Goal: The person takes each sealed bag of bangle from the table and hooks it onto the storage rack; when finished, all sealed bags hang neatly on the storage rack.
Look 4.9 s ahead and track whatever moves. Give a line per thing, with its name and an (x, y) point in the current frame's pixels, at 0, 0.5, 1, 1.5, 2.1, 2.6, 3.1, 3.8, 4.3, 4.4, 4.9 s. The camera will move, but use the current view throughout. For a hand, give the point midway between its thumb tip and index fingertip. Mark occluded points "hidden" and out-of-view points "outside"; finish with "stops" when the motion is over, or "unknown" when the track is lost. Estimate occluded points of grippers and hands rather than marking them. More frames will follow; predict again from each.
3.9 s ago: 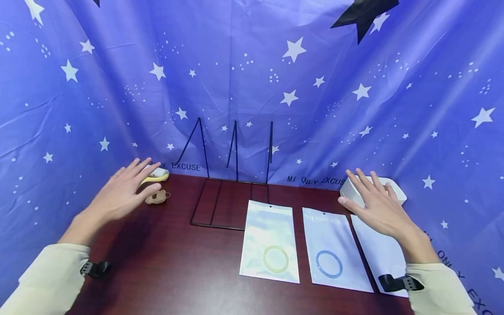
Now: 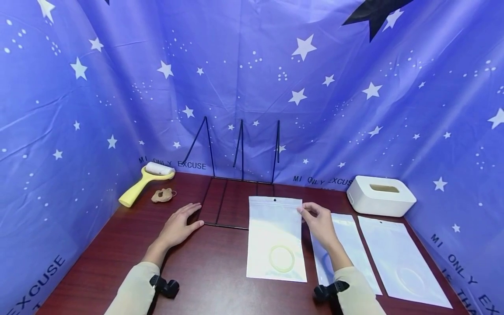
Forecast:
sealed bag with yellow bangle: (276, 238) (274, 238) (259, 230) (242, 215) (221, 211) (197, 201) (188, 192) (195, 178) (200, 164) (201, 162) (205, 152)
left hand: (204, 214) (204, 215) (201, 214) (211, 229) (195, 227) (172, 216) (167, 208) (176, 190) (181, 176) (183, 173) (186, 162)
right hand: (302, 210) (307, 209) (295, 206) (277, 196) (258, 188) (230, 178) (219, 169) (223, 155) (226, 142) (228, 139) (231, 130)

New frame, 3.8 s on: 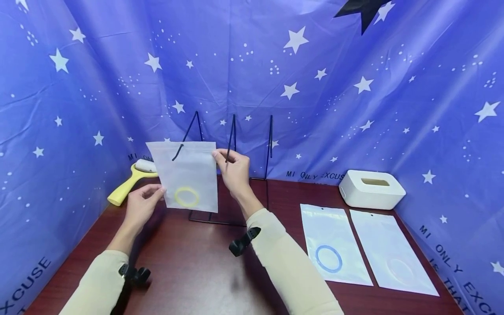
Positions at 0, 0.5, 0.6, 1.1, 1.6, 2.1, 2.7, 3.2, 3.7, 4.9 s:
sealed bag with yellow bangle: (186, 175) (191, 161) (193, 158) (197, 148) (196, 146) (200, 148) stops
left hand: (167, 188) (173, 173) (174, 170) (178, 159) (178, 159) (178, 168) (196, 202) (198, 211) stops
right hand: (215, 151) (218, 138) (219, 135) (223, 125) (223, 127) (241, 138) (281, 161) (317, 186) (348, 200) (348, 217)

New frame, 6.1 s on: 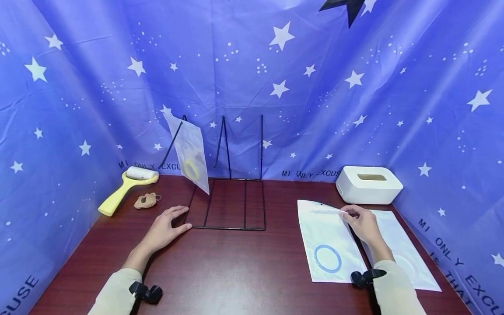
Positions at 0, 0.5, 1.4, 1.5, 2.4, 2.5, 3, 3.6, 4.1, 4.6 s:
sealed bag with blue bangle: (329, 241) (327, 241) (301, 230) (299, 228) (265, 220) (261, 221) (249, 213) (228, 210) (216, 200) (216, 193)
right hand: (347, 213) (348, 209) (335, 198) (333, 197) (302, 194) (298, 193) (285, 187) (265, 184) (252, 176) (251, 168)

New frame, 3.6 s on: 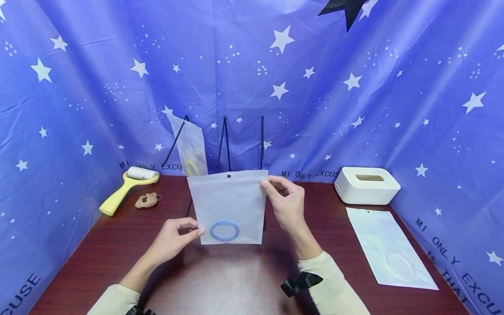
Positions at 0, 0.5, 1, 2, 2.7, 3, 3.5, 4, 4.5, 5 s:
sealed bag with blue bangle: (229, 207) (218, 198) (218, 191) (221, 166) (223, 155) stops
left hand: (206, 233) (195, 222) (197, 215) (201, 185) (204, 172) (204, 172) (199, 180) (191, 208) (191, 216) (192, 217)
right hand: (265, 183) (253, 175) (252, 167) (251, 142) (250, 131) (251, 132) (261, 143) (290, 171) (318, 187) (351, 195)

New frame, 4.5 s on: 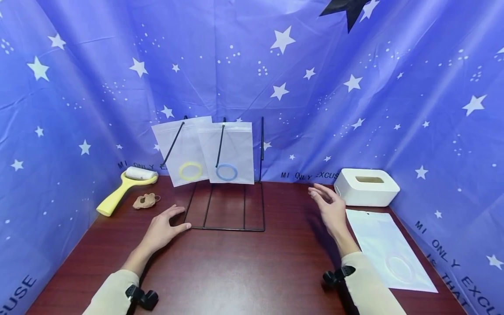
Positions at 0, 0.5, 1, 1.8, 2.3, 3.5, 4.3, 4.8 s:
sealed bag with pale pink bangle: (388, 249) (388, 249) (388, 249) (388, 249) (388, 249) (359, 243) (339, 221) hidden
right hand: (318, 188) (351, 197) (393, 210) (396, 219) (393, 221) (386, 220) (372, 201) (364, 191)

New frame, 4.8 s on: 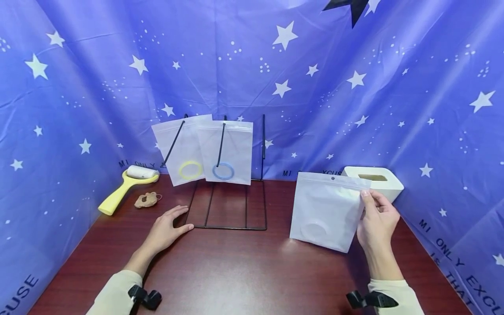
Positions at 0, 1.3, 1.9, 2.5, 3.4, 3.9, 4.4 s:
sealed bag with pale pink bangle: (328, 211) (284, 202) (268, 198) (262, 191) (262, 174) (261, 161) (261, 155)
right hand: (368, 190) (328, 180) (309, 177) (302, 169) (296, 150) (293, 138) (292, 133)

